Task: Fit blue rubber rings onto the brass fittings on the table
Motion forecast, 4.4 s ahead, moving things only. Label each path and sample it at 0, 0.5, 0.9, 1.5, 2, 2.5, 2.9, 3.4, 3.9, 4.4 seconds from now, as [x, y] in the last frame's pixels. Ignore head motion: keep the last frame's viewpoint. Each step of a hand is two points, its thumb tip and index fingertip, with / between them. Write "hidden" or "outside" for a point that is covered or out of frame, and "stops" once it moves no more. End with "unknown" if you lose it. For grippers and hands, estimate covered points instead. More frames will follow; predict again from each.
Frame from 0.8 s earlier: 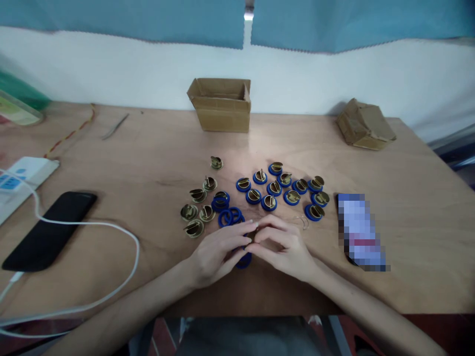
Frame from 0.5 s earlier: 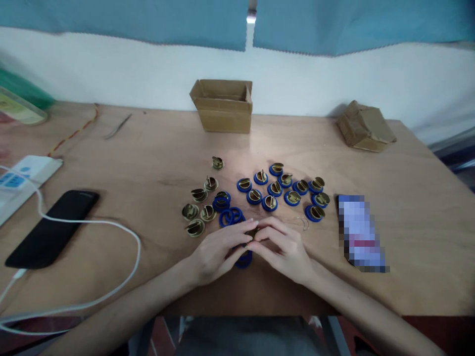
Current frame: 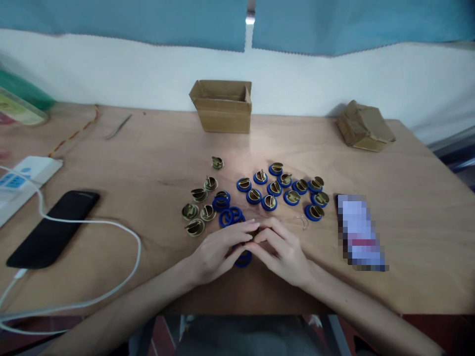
left hand: [245, 246]/[253, 237] [250, 249]/[249, 222] [250, 250]/[252, 221] [250, 250]/[246, 212] [243, 232]/[250, 220] [245, 235]/[251, 227] [245, 239]/[253, 227] [246, 238]/[252, 232] [248, 239]/[249, 223] [246, 236]/[247, 222]
right hand: [249, 245]/[253, 247] [250, 247]/[253, 242] [257, 241]/[252, 246] [257, 231]/[253, 236] [254, 226]/[257, 238] [249, 229]/[255, 240] [251, 237]/[257, 244] [251, 238]/[257, 246] [256, 233]/[258, 242] [257, 229]/[257, 230]

